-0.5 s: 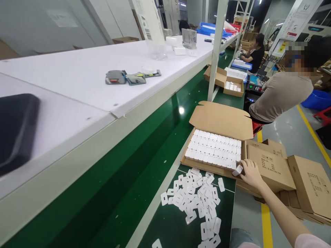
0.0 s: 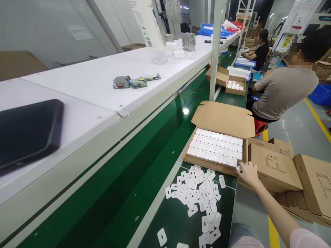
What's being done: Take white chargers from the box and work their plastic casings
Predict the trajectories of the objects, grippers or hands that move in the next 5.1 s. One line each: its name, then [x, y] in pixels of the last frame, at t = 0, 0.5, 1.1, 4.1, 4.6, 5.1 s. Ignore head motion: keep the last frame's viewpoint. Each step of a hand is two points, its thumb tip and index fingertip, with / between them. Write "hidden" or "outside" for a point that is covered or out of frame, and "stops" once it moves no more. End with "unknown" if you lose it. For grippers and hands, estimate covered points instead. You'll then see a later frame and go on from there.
white charger: [239, 168] [232, 164] [231, 157] hidden hidden hidden
right hand: [240, 170]/[238, 164] [233, 165]/[232, 159] [229, 160]/[230, 154] unknown

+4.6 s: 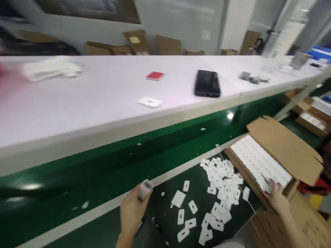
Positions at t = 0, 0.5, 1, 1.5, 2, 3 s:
white charger: [145, 189] [157, 235] outside outside hidden hidden
left hand: [151, 188]/[145, 183] [164, 230]/[149, 233] outside outside outside outside
right hand: [264, 188]/[271, 183] [269, 192]/[274, 182] [269, 191]/[269, 179] [232, 179]/[233, 180] outside/[196, 239] outside

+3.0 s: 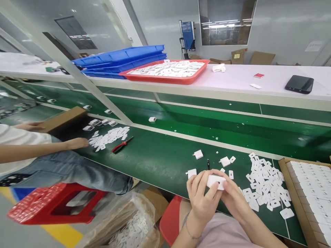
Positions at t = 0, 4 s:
left hand: [215, 182]/[218, 183] [205, 197]/[206, 198]

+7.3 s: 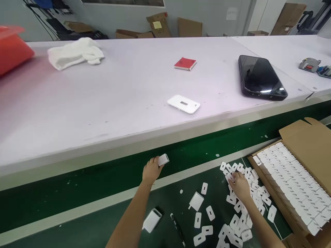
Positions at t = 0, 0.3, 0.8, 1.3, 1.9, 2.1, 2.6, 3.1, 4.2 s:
white charger: [163, 160] [182, 169] [204, 246] outside outside outside [228, 247] outside [267, 166]
white charger end cap: [230, 177] [226, 183] outside outside outside hidden outside hidden hidden
left hand: [165, 159]/[162, 156] [180, 172]/[171, 168] outside outside unknown
right hand: [230, 177]/[231, 176] [227, 187]/[226, 181] outside unknown

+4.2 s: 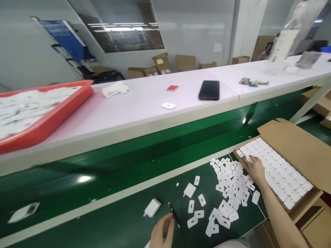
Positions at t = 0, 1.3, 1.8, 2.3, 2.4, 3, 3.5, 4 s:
white charger: [190, 190] outside hidden hidden hidden outside outside outside
white charger end cap: hidden [221, 178] [205, 246] outside outside outside outside outside
left hand: [174, 219]/[174, 217] outside unknown
right hand: [248, 161]/[247, 158] [219, 179]/[220, 177] outside/[212, 229] outside outside outside outside outside

